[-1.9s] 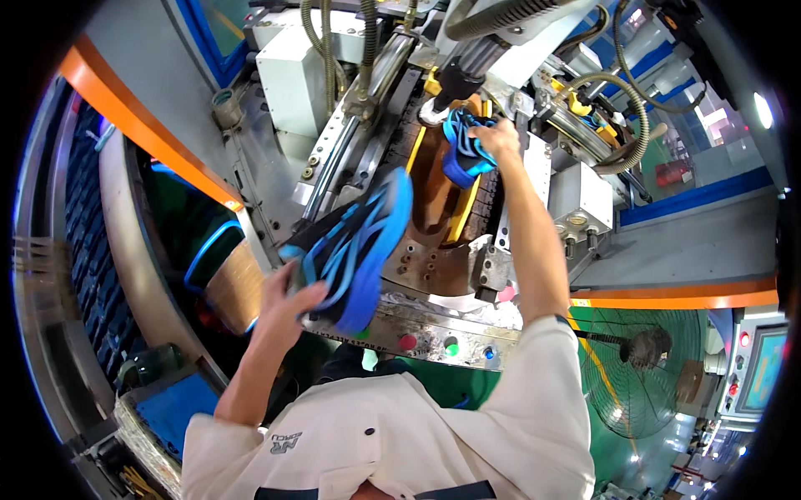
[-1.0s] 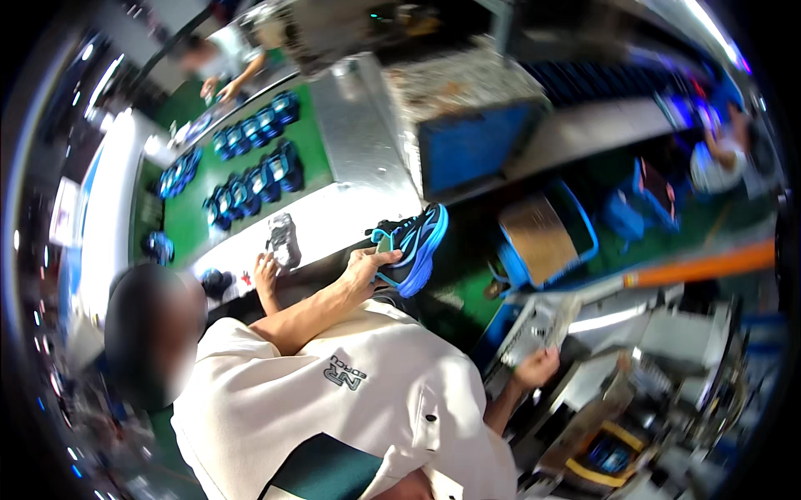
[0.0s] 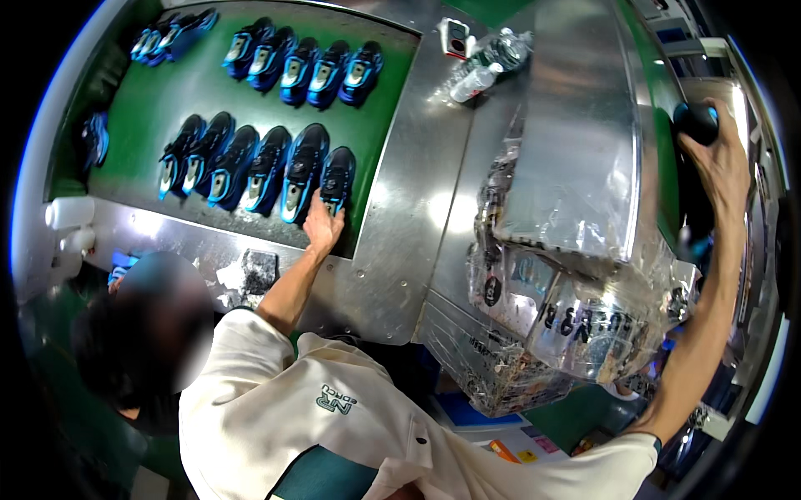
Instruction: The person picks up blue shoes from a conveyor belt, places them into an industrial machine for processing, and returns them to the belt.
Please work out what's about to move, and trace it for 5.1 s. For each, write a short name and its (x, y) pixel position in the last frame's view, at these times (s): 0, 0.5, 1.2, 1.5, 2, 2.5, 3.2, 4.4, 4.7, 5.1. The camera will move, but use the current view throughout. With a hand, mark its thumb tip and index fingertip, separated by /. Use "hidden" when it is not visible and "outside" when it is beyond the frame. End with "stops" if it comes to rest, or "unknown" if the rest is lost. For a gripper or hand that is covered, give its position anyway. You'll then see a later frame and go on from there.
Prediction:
blue and black sneaker: (337, 179) hidden hidden hidden hidden hidden (318, 184) stops
blue and black sneaker: (696, 122) (714, 401) outside outside outside outside outside hidden hidden hidden
blue and black sneaker: hidden hidden hidden outside outside outside (433, 469) (354, 184) (348, 189) (343, 194)
blue and black sneaker: hidden hidden hidden hidden hidden hidden hidden (711, 212) (707, 202) (707, 384)
left hand: (338, 212)/(316, 189) (456, 350)/(469, 326) outside/(451, 499) outside outside outside/(460, 483) (418, 448)/(414, 438) (354, 216)/(335, 189) (354, 221)/(340, 195) (494, 382)/(496, 379)

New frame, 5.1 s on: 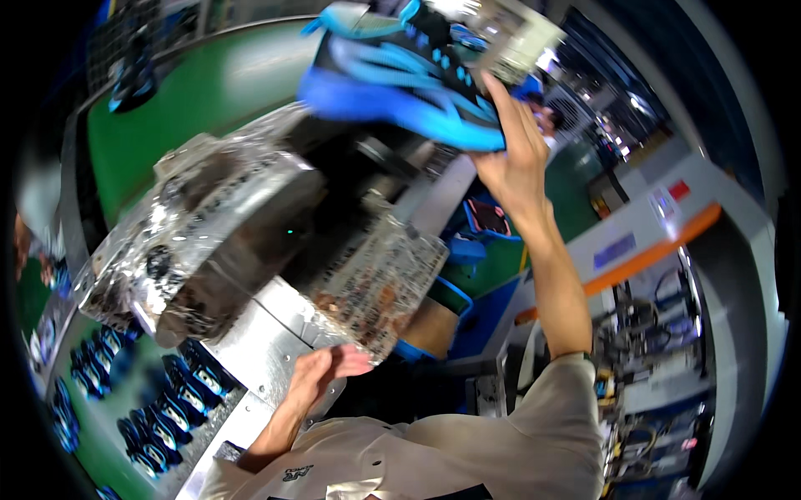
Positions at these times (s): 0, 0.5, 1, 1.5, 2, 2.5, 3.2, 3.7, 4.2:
blue and black sneaker: (403, 81) (576, 432) (583, 486) outside (585, 425) (598, 420) hidden hidden hidden
blue and black sneaker: hidden hidden (610, 462) (587, 425) (584, 401) (488, 405) (257, 394) (140, 302) (135, 305)
blue and black sneaker: hidden hidden hidden hidden hidden hidden hidden (150, 66) (169, 85)
left hand: (326, 357)/(353, 345) (549, 419)/(557, 393) (573, 475)/(575, 461) (576, 430)/(578, 415) (555, 391)/(553, 378) (455, 414)/(438, 400) (248, 406)/(229, 400) (149, 312)/(132, 315) (162, 321)/(145, 321)
right hand: (474, 129)/(489, 78) (570, 440)/(597, 416) (556, 495)/(569, 493) outside (586, 423)/(592, 431) (552, 417)/(560, 412) (520, 255)/(520, 246) (156, 58)/(192, 24) (153, 68)/(164, 33)

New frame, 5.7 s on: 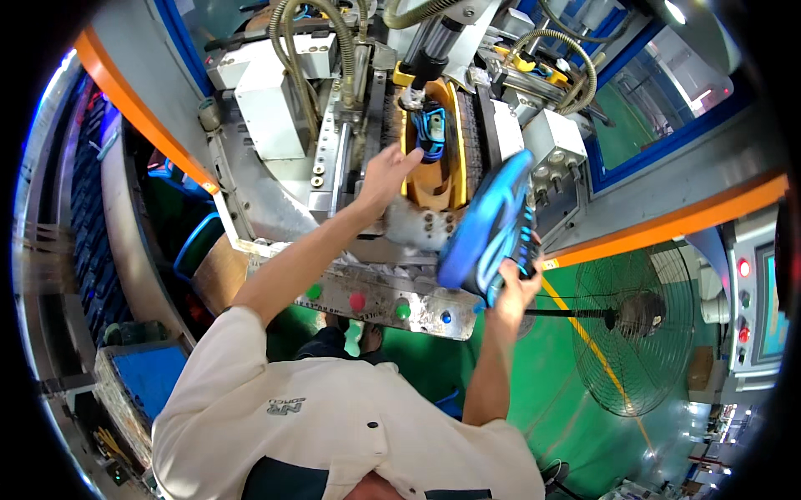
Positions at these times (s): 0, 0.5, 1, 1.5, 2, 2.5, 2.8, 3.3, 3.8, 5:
blue and black sneaker: (494, 231) (517, 159) (401, 121) (391, 129) hidden hidden hidden hidden hidden hidden
blue and black sneaker: (429, 131) (396, 134) (181, 275) (238, 403) outside outside outside outside outside hidden
left hand: (416, 156)/(402, 153) (391, 132)/(389, 132) (167, 323)/(170, 312) (243, 415)/(249, 408) (239, 499)/(242, 498) outside (221, 497)/outside (217, 492)/outside (220, 491)/outside (240, 366)/(225, 305)
right hand: (502, 261)/(527, 240) (527, 157)/(545, 149) (396, 112)/(420, 101) (301, 270)/(297, 263) (70, 374)/(66, 368) unknown

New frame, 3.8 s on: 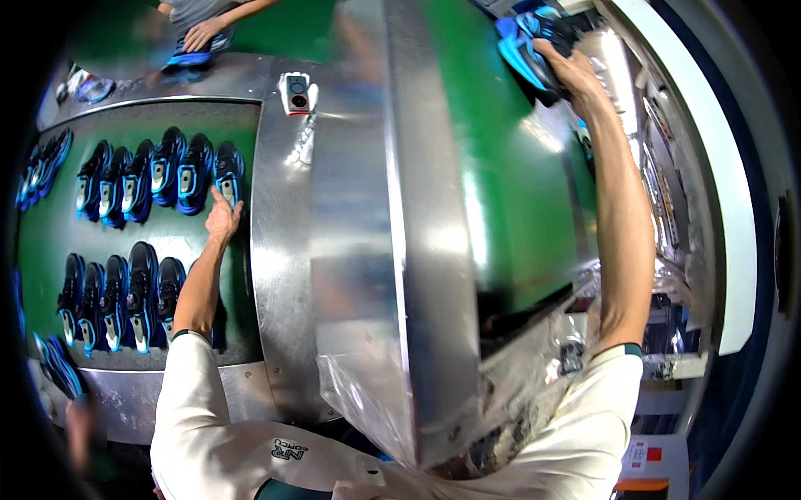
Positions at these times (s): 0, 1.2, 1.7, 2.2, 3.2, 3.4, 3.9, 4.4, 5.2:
blue and black sneaker: hidden outside outside outside (388, 490) (335, 449) (251, 227) (227, 174) (227, 174)
blue and black sneaker: (228, 175) hidden hidden hidden (208, 182) stops
blue and black sneaker: (538, 52) outside outside outside outside hidden hidden hidden hidden
blue and black sneaker: hidden hidden hidden hidden (556, 84) (556, 84) (556, 84) (558, 102) outside
left hand: (239, 204)/(210, 187) outside outside outside (384, 495)/(375, 484) (329, 455)/(324, 446) (249, 230)/(239, 232) (247, 266)/(236, 251) outside
right hand: (530, 44)/(546, 58) outside outside outside (421, 498)/(426, 494) (487, 488)/(491, 486) (614, 210)/(629, 179) (577, 125)/(596, 103) outside

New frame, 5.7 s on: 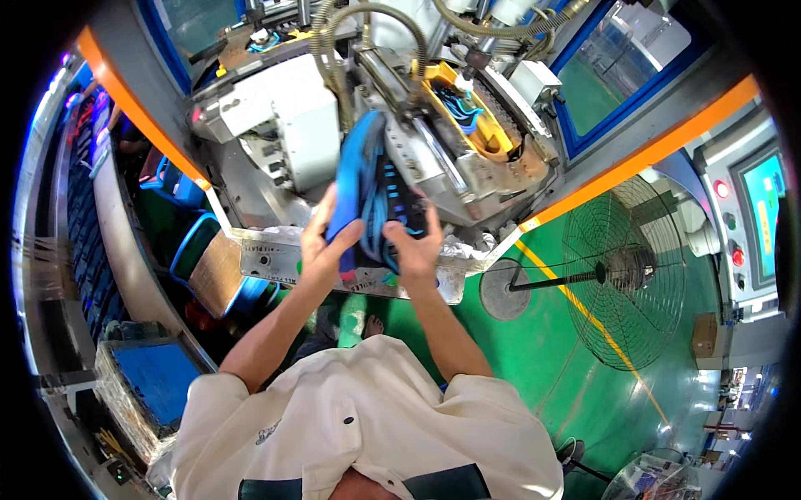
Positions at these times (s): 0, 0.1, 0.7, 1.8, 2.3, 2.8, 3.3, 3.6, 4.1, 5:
blue and black sneaker: (458, 107) (458, 107) (372, 108) (215, 372) (261, 484) outside stops
blue and black sneaker: (373, 194) (440, 191) (505, 168) (348, 115) hidden hidden hidden hidden hidden hidden
blue and black sneaker: hidden hidden hidden hidden hidden hidden hidden hidden (208, 271) (521, 231)
left hand: (357, 224)/(342, 187) (399, 173)/(391, 156) (379, 116)/(367, 115) (234, 387)/(236, 384) (265, 478)/(270, 478) (276, 491)/outside (263, 494)/outside (150, 473)/(140, 437) (204, 306)/(197, 271) (404, 115)/(380, 105)
right hand: (387, 225)/(410, 192) (451, 218)/(475, 195) (515, 172)/(538, 169) (285, 256)/(280, 252) (92, 317)/(90, 315) unknown

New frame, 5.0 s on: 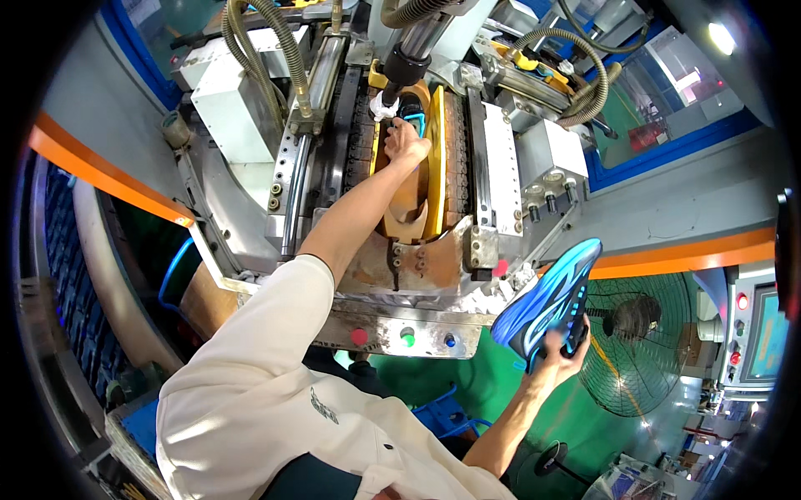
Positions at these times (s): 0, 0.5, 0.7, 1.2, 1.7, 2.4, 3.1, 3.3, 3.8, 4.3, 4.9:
blue and black sneaker: (409, 121) (248, 259) (172, 335) (216, 449) outside outside outside hidden hidden hidden hidden
blue and black sneaker: hidden hidden hidden hidden hidden hidden hidden hidden (468, 264) (468, 264) (302, 197)
blue and black sneaker: (548, 306) (402, 126) (383, 139) (362, 151) hidden hidden hidden hidden hidden hidden hidden
blue and black sneaker: hidden hidden hidden hidden hidden hidden hidden hidden (244, 346) (507, 272) (456, 131)
left hand: (425, 141)/(396, 125) (245, 292)/(235, 268) (173, 382)/(165, 361) (237, 449)/(238, 441) (273, 497)/(274, 496) outside outside/(205, 495) outside/(133, 485) (239, 396)/(226, 351) (417, 164)/(386, 155) (310, 214)/(314, 209)
right hand: (558, 326)/(583, 311) (416, 114)/(442, 110) (384, 120)/(408, 108) (291, 292)/(283, 284) (111, 378)/(101, 376) unknown

